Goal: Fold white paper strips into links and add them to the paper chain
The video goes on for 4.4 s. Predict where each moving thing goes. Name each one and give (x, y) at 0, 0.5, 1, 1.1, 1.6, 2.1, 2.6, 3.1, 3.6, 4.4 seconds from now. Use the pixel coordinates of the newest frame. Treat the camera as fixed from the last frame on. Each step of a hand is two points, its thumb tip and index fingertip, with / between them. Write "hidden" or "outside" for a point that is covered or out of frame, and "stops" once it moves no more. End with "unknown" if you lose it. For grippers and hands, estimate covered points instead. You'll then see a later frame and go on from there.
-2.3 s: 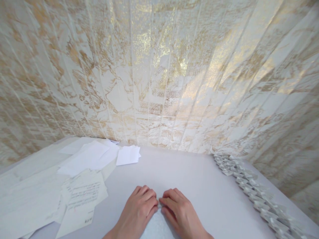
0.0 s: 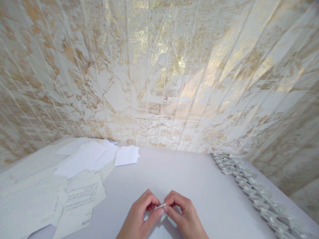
left hand: (163, 207)/(159, 214) (161, 208)/(155, 216) (157, 208)/(156, 212) (159, 206)/(158, 204) (160, 203)/(156, 206) (163, 214)/(163, 208) (159, 204)/(158, 214) (161, 203)/(155, 217) (153, 203)/(154, 211) (154, 202)/(155, 208)
right hand: (161, 205)/(164, 213) (163, 203)/(165, 212) (163, 206)/(161, 211) (167, 204)/(163, 211) (168, 207)/(160, 218) (161, 208)/(164, 213) (162, 207)/(166, 214) (165, 201)/(168, 210) (167, 203)/(167, 214) (167, 203)/(165, 209)

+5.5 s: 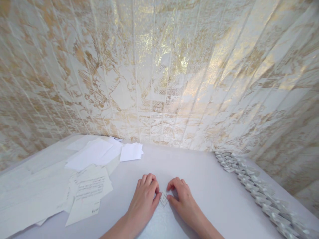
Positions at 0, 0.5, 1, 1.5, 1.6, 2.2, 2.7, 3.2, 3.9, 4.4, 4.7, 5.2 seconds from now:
small folded white paper link: (164, 200) (165, 200) (165, 204) (167, 204) (166, 203) (166, 203) (165, 202) (167, 200) (163, 198) (165, 208) (165, 201) (166, 199)
left hand: (157, 193)/(160, 195) (161, 197)/(165, 198) (160, 209)/(163, 208) (160, 208)/(162, 209) (160, 205)/(162, 208) (160, 205)/(167, 200) (164, 205)/(170, 203) (166, 203)/(168, 205) (166, 202)/(165, 189) (169, 210)/(169, 194) (167, 204)/(165, 204) (167, 203)/(166, 198)
right hand: (173, 197)/(168, 194) (170, 202)/(168, 196) (172, 203)/(168, 208) (170, 205)/(169, 207) (169, 203)/(170, 207) (174, 201)/(169, 201) (169, 205)/(167, 208) (171, 203)/(167, 206) (170, 202)/(164, 206) (166, 203)/(170, 212) (169, 198)/(166, 194) (171, 197)/(168, 197)

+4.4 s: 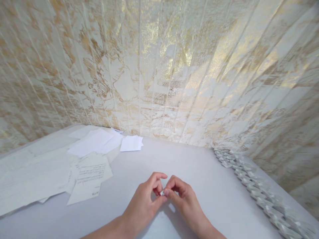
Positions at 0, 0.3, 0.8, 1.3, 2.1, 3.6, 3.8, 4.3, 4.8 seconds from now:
small folded white paper link: (162, 193) (163, 187) (163, 185) (164, 188) (164, 184) (165, 188) (164, 191) (165, 186) (164, 187)
left hand: (166, 194)/(167, 181) (165, 189)/(163, 189) (165, 188)/(164, 185) (164, 185)/(163, 190) (162, 183)/(159, 187) (169, 193)/(166, 199) (168, 193)/(164, 201) (167, 187)/(170, 193) (162, 186)/(159, 189)
right hand: (163, 188)/(167, 196) (166, 183)/(164, 181) (169, 183)/(165, 184) (167, 184)/(166, 190) (164, 186)/(165, 184) (165, 188)/(166, 187) (164, 189)/(163, 185) (166, 188)/(167, 184) (166, 188)/(166, 189)

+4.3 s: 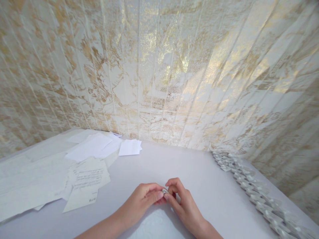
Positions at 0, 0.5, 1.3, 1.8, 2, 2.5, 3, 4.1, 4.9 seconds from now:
small folded white paper link: (164, 192) (162, 192) (162, 186) (163, 191) (163, 194) (163, 190) (162, 191) (162, 194) (166, 193)
left hand: (166, 193)/(168, 198) (161, 192)/(158, 194) (158, 182)/(158, 185) (162, 188)/(161, 196) (163, 193)/(163, 202) (161, 186)/(162, 192) (159, 191)/(162, 192) (152, 197)/(159, 189) (159, 197)/(160, 188)
right hand: (165, 193)/(165, 190) (164, 194)/(164, 195) (171, 182)/(170, 188) (166, 188)/(166, 192) (161, 194)/(163, 201) (165, 191)/(164, 195) (166, 191)/(163, 191) (170, 199)/(163, 186) (176, 194)/(168, 185)

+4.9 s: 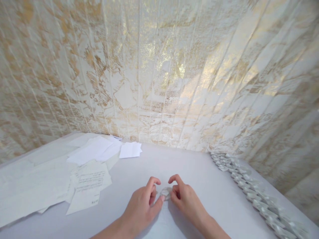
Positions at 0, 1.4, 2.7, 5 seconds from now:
small folded white paper link: (166, 193) (226, 167) hidden hidden
printed white paper slip: (90, 179) (90, 179) (86, 188) (156, 198)
left hand: (160, 197)/(160, 189) (155, 196)/(157, 195) (81, 204)/(86, 193) unknown
right hand: (175, 194)/(168, 185) (230, 167)/(226, 167) (175, 204)/(168, 197) (169, 209)/(164, 198)

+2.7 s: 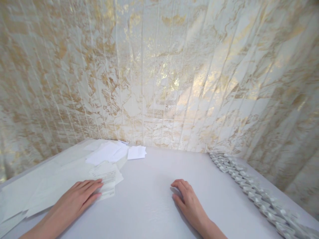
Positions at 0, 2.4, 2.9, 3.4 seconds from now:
printed white paper slip: (104, 182) (161, 189) (161, 194) (166, 194)
right hand: (177, 195)/(171, 189) (173, 200)/(168, 190) (178, 207)/(165, 193) (179, 213)/(166, 196)

